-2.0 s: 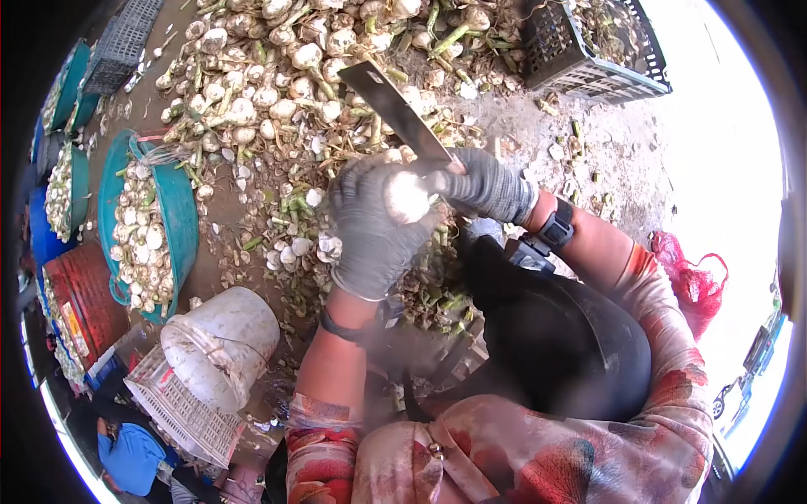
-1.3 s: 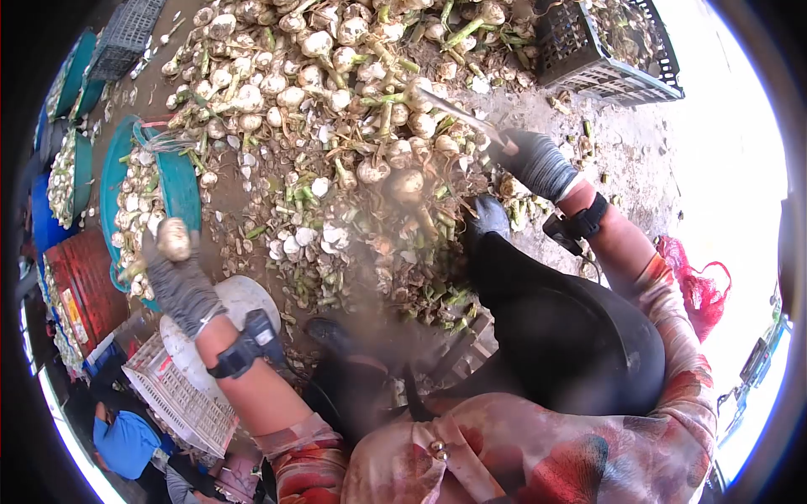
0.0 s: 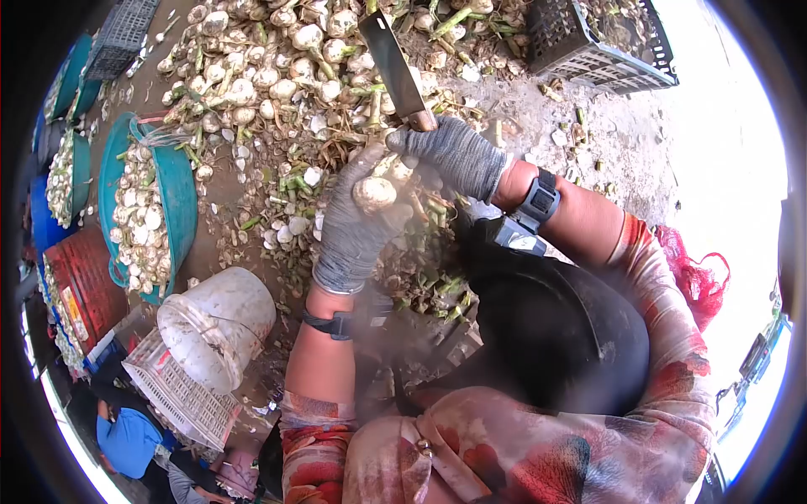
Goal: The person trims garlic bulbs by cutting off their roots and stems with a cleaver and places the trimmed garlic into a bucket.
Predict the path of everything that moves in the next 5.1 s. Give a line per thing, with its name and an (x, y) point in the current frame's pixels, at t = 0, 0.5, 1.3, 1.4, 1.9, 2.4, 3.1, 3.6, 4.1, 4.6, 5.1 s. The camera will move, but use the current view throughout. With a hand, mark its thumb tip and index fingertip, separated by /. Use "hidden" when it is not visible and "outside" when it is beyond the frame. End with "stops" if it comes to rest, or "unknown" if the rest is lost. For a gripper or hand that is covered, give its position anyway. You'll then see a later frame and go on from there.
metal cleaver: (393, 69) (412, 95) (384, 214) (397, 204) (389, 125) (491, 122) (445, 95) (395, 212) (470, 104) (381, 188) (478, 115)
garlic bulb: (375, 193) (364, 171) (381, 182) (383, 182) (396, 170) (204, 207) hidden hidden hidden hidden hidden
garlic bulb: hidden hidden hidden hidden hidden hidden (462, 172) (396, 173) (397, 179) (403, 208) (100, 246)
left hand: (406, 200)/(381, 154) (399, 173)/(374, 152) (407, 210)/(382, 173) (407, 209)/(388, 179) (404, 184)/(383, 150) (181, 203)/(198, 170) (476, 184)/(454, 128) (408, 211)/(397, 176) (439, 202)/(396, 152) (415, 180)/(411, 167) (141, 208)/(157, 177)
right hand: (388, 149)/(404, 159) (424, 156)/(420, 156) (453, 205)/(440, 189) (461, 193)/(453, 177) (416, 190)/(409, 161) (508, 159)/(513, 155) (468, 146)/(483, 174) (470, 202)/(461, 186) (477, 147)/(485, 146) (442, 202)/(431, 164) (490, 146)/(494, 141)

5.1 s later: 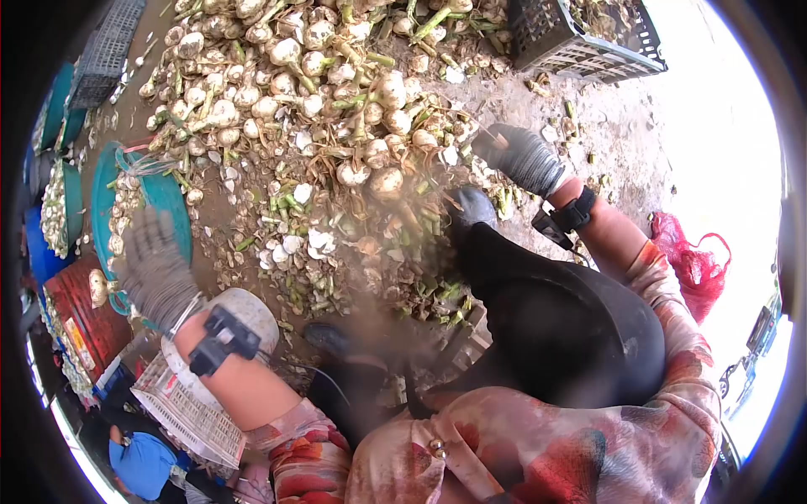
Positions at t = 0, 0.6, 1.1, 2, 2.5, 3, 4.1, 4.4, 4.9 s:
metal cleaver: (464, 120) (416, 145) (364, 218) (358, 187) (453, 121) (379, 172) (381, 109) (368, 154) (441, 116)
garlic bulb: (376, 152) (368, 158) (370, 178) (398, 208) (106, 274) hidden hidden hidden hidden
garlic bulb: (353, 171) (353, 171) (353, 171) (353, 171) (353, 171) (351, 181) (411, 187) (395, 200) (133, 259)
left hand: (132, 246)/(145, 213) (380, 177)/(367, 148) (395, 208)/(370, 174) (422, 183)/(424, 172) (134, 263)/(143, 233) (368, 179)/(359, 171) (430, 206)/(381, 153) (370, 174)/(394, 165) (137, 253)/(145, 231)
right hand: (479, 151)/(482, 145) (456, 177)/(460, 166) (438, 208)/(430, 194) (419, 211)/(409, 173) (468, 158)/(471, 150) (432, 189)/(437, 174) (424, 174)/(423, 169) (416, 212)/(399, 166) (478, 150)/(490, 147)

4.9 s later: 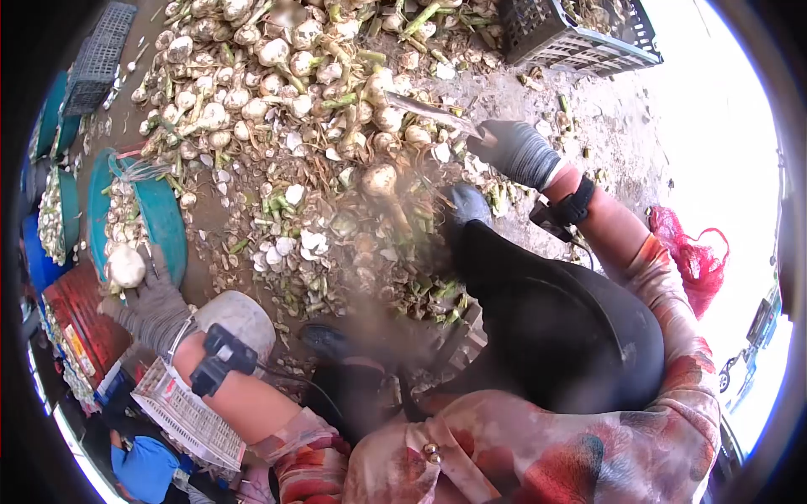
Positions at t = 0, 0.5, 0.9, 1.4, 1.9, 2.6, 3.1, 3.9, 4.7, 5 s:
metal cleaver: (431, 113) (396, 165) (368, 225) (431, 96) (361, 197) (438, 97) (398, 154) (370, 184) (476, 99) (464, 84)
garlic bulb: (380, 180) (362, 178) (358, 188) (380, 208) (392, 217) hidden hidden hidden hidden hidden
garlic bulb: hidden hidden hidden hidden hidden hidden (374, 174) (363, 153) (115, 229) hidden
left hand: (129, 260)/(137, 238) (387, 176)/(370, 157) (377, 224)/(361, 196) (423, 227)/(367, 173) (405, 192)/(393, 171) (320, 137)/(311, 129) (374, 177)/(372, 165) (385, 175)/(387, 155) (139, 222)/(137, 207) (358, 99)/(328, 65)
right hand: (470, 146)/(482, 144) (445, 181)/(448, 166) (441, 208)/(428, 194) (452, 140)/(462, 139) (421, 212)/(408, 175) (465, 137)/(472, 138) (437, 169)/(448, 159) (440, 175)/(436, 163) (504, 130)/(515, 125) (488, 125)/(500, 122)

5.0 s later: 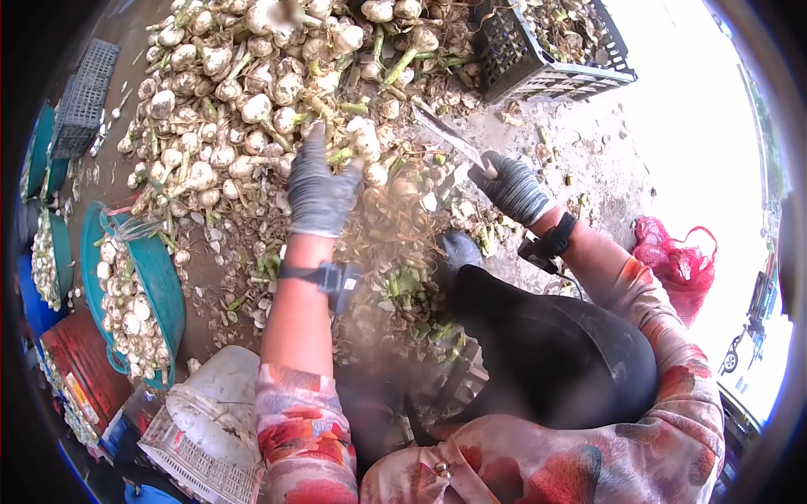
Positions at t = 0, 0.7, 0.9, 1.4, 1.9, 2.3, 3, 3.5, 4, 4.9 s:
metal cleaver: (446, 134) (369, 266) (378, 250) (363, 159) (411, 174) (424, 137) (413, 191) (362, 150) (353, 274) (424, 166)
garlic bulb: (366, 144) (369, 218) (369, 222) (374, 241) (234, 285) hidden hidden hidden hidden hidden
garlic bulb: (375, 174) (375, 174) (375, 174) (375, 174) (375, 174) (370, 173) (373, 216) (349, 215) (346, 231) hidden
garlic bulb: hidden hidden hidden hidden hidden hidden hidden hidden (373, 209) (373, 189)
left hand: (345, 162)/(312, 127) (392, 239)/(352, 196) (403, 250)/(356, 209) (377, 245)/(351, 199) (201, 276)/(206, 249) (354, 172)/(350, 155) (384, 239)/(377, 217) (375, 232)/(359, 201) (365, 263)/(350, 238) (392, 202)/(372, 185)
right hand: (472, 174)/(484, 168) (436, 239)/(426, 226) (443, 218)/(435, 202) (391, 251)/(379, 209) (453, 197)/(461, 190) (456, 178)/(460, 179) (440, 220)/(444, 208) (392, 214)/(388, 212) (424, 245)/(413, 234) (456, 198)/(466, 187)

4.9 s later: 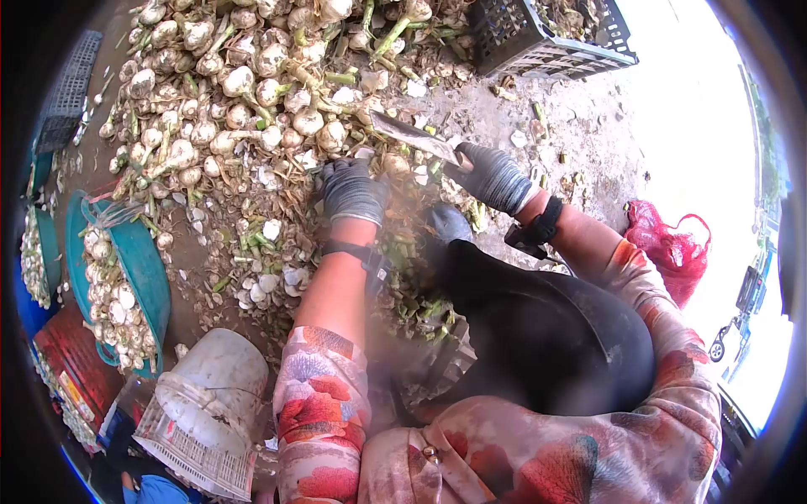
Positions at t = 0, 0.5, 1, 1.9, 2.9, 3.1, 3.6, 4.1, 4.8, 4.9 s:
metal cleaver: (414, 137) (407, 170) (348, 113) (355, 231) (381, 217) (371, 240) (428, 123) (351, 181) (419, 120) (413, 122)
garlic bulb: (359, 161) (341, 214) (339, 193) (330, 213) (383, 182) (371, 199) (396, 228) (381, 223) hidden hidden
left hand: (379, 174)/(359, 157) (350, 220)/(338, 195) (377, 209)/(346, 174) (352, 233)/(323, 210) (405, 203)/(373, 166) (369, 214)/(372, 184) (422, 237)/(390, 195) (353, 200)/(367, 182) (191, 212)/(185, 192) (318, 156)/(301, 128)
right hand: (447, 171)/(458, 160) (439, 197)/(443, 186) (371, 181)/(387, 194) (417, 191)/(412, 182) (442, 214)/(439, 203) (439, 234)/(430, 215) (452, 157)/(461, 155) (399, 232)/(383, 192) (453, 157)/(459, 155) (447, 158)/(454, 157)

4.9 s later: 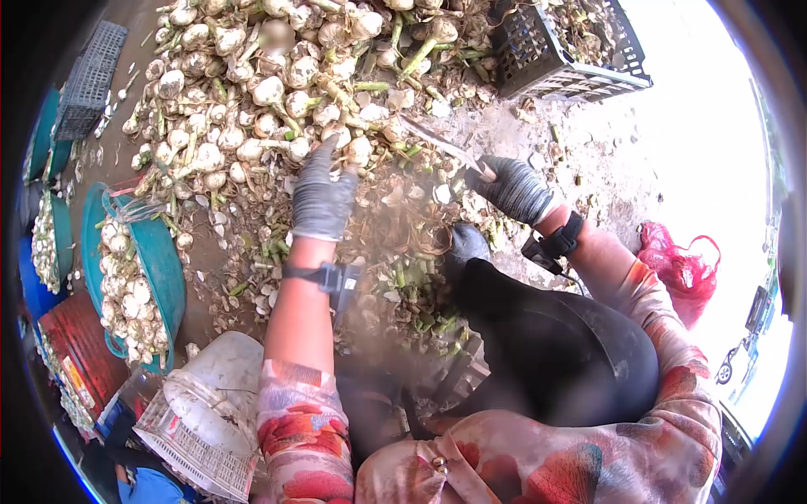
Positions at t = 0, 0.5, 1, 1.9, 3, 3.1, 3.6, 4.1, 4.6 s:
metal cleaver: (439, 142) (382, 219) (369, 265) (374, 272) (388, 133) (385, 138) (375, 253) (441, 183) (434, 148)
garlic bulb: (358, 150) (369, 186) (376, 219) (370, 224) (402, 205) (401, 203) (380, 221) (284, 250) hidden
left hand: (346, 170)/(330, 142) (389, 203)/(367, 169) (410, 244)/(374, 204) (399, 244)/(363, 208) (395, 209)/(387, 185) (394, 208)/(390, 183) (390, 232)/(375, 209) (269, 266)/(265, 239) (305, 157)/(289, 123)
right hand: (470, 179)/(476, 177) (447, 217)/(443, 202) (445, 252)/(429, 239) (448, 244)/(437, 230) (414, 184)/(415, 212) (415, 186)/(410, 209) (455, 250)/(439, 229) (476, 202)/(485, 194) (465, 185)/(473, 178)

